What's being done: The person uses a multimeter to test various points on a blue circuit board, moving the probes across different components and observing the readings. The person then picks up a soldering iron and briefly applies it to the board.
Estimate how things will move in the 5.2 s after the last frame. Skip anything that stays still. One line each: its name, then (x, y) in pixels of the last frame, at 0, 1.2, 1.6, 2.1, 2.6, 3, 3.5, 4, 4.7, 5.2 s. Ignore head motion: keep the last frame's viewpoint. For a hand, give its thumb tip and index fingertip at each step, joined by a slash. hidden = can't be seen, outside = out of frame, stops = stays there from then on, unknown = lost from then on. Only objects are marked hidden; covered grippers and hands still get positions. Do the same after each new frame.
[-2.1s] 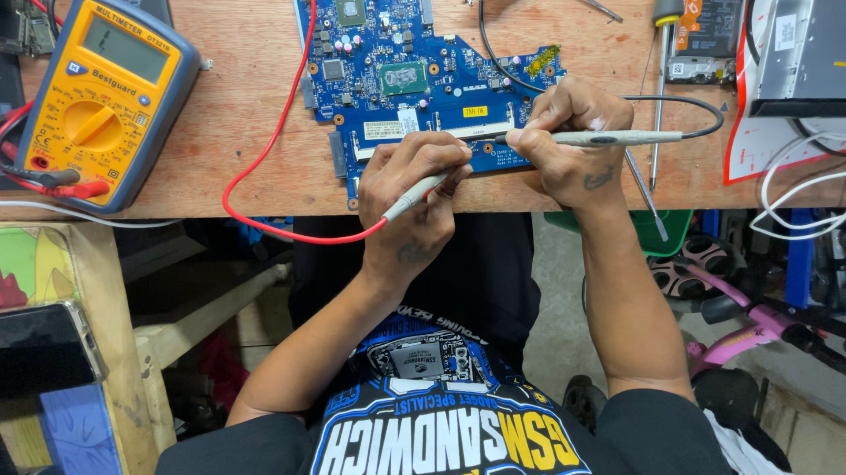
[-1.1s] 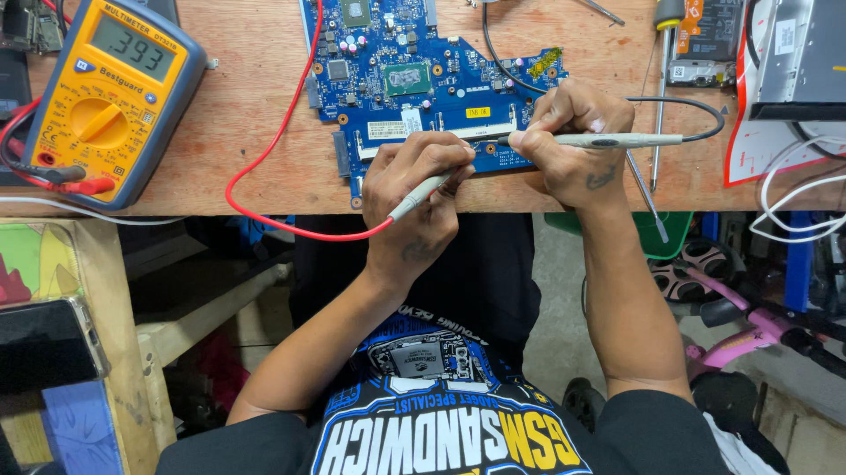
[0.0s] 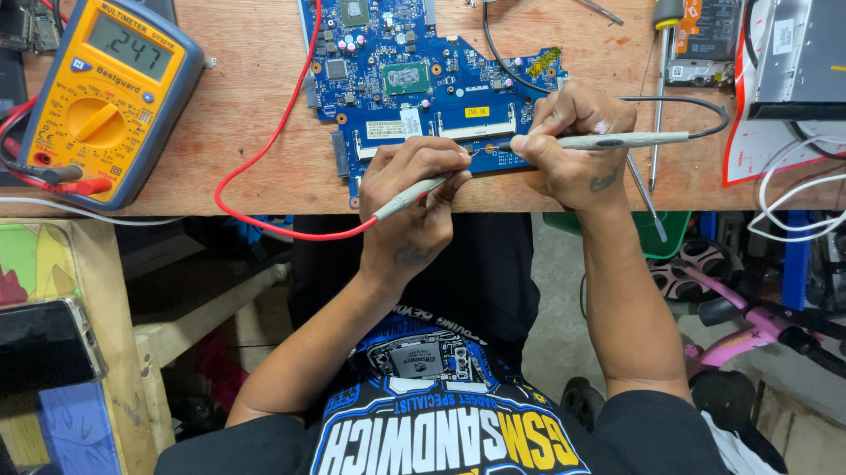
grey multimeter probe with red lead: (418, 191) (422, 192) (417, 193) (419, 194) (420, 194) (414, 195) (417, 196) (417, 196) (417, 192) (402, 184)
grey multimeter probe with black lead: (596, 141) (592, 142) (593, 140) (591, 142) (589, 142) (593, 141) (589, 142) (589, 142) (588, 143) (617, 127)
right hand: (517, 133)/(555, 140) (512, 134)/(549, 143) (516, 133)/(548, 140) (512, 135)/(546, 142) (510, 138)/(550, 144) (514, 135)/(548, 140) (511, 134)/(544, 141) (511, 135)/(545, 142) (509, 137)/(550, 144) (561, 92)/(587, 94)

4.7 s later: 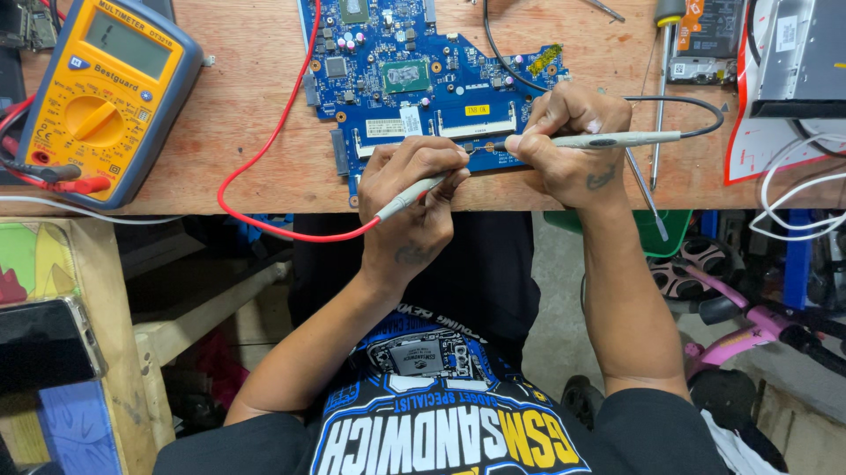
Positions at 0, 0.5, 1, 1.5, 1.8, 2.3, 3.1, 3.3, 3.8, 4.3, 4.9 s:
grey multimeter probe with red lead: (418, 190) (403, 182) (399, 179) (369, 169) (260, 95) (209, 64) (226, 129) (234, 126) (255, 127) (261, 126) (265, 126)
grey multimeter probe with black lead: (588, 141) (617, 125) (635, 91) (665, 66) (624, 27) outside (444, 3) (442, 23) (445, 44) (440, 38) (438, 37)
left hand: (466, 166)/(461, 161) (466, 165)/(454, 157) (456, 160)/(447, 149) (433, 149)/(426, 138) (331, 58)/(334, 49) (274, 44)/(296, 46) (296, 81)/(279, 71) (301, 85)/(293, 74) (318, 83)/(308, 72) stops
right hand: (510, 135)/(550, 142) (562, 91)/(588, 92) (590, 55)/(586, 41) (616, 33)/(619, 35) (579, 3)/(550, 15) outside (363, 42)/(382, 29) (372, 41)/(382, 28) (380, 55)/(407, 43) (375, 50)/(402, 43) (373, 50)/(404, 42)

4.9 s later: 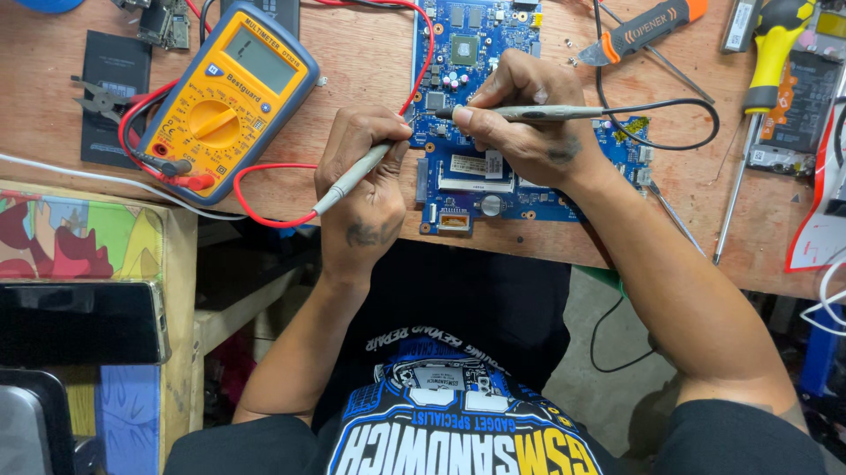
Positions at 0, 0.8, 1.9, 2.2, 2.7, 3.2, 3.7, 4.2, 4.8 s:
grey multimeter probe with red lead: (357, 172) (354, 171) (359, 169) (359, 168) (351, 169) (374, 163) (360, 138) (378, 137) (381, 136)
grey multimeter probe with black lead: (522, 113) (521, 116) (522, 116) (521, 117) (539, 109) (566, 100) stops
left hand: (411, 136)/(406, 133) (409, 138)/(404, 133) (412, 135)/(407, 132) (414, 135)/(407, 132) (413, 134)/(409, 129) (436, 143)/(431, 119) (428, 125)/(427, 113) (440, 124)/(434, 107) (446, 125)/(440, 109)
right hand: (460, 114)/(488, 111) (459, 116)/(489, 114) (460, 117)/(487, 115) (459, 117)/(486, 115) (474, 103)/(500, 104) (498, 98)/(525, 102) stops

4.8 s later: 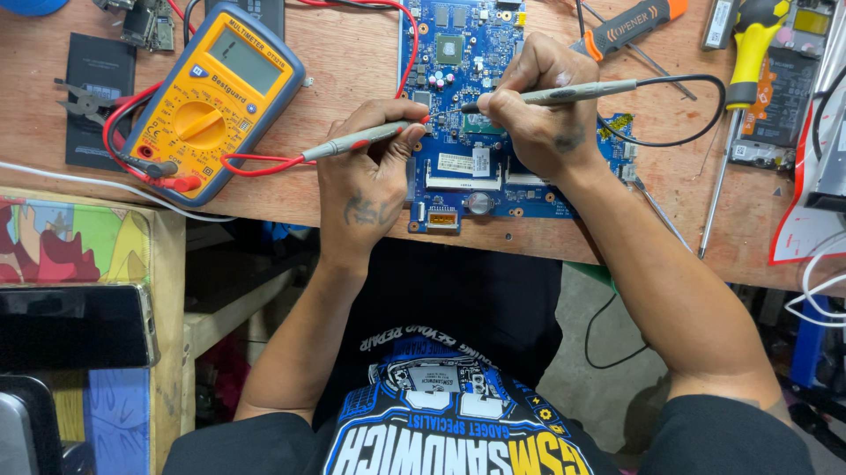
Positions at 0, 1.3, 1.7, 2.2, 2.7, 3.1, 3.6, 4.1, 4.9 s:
grey multimeter probe with red lead: (365, 137) (369, 129) (370, 129) (372, 129) (374, 130) (374, 130) (366, 124) (394, 107) (390, 106)
grey multimeter probe with black lead: (553, 96) (564, 91) (560, 94) (560, 94) (560, 95) (560, 96) (578, 85) (599, 58) (579, 80)
left hand: (430, 125)/(424, 109) (432, 116)/(428, 102) (434, 116)/(431, 98) (436, 117)/(433, 99) (437, 118)/(433, 103) (438, 116)/(433, 104) (437, 109)/(433, 94) (465, 94)/(458, 86) (451, 92)/(452, 83)
right hand: (486, 92)/(512, 98) (501, 83)/(525, 93) (497, 85)/(523, 95) (496, 85)/(522, 95) (496, 86)/(522, 96) (496, 86)/(521, 97) (519, 68)/(537, 81) (546, 36)/(528, 40) (504, 72)/(537, 81)

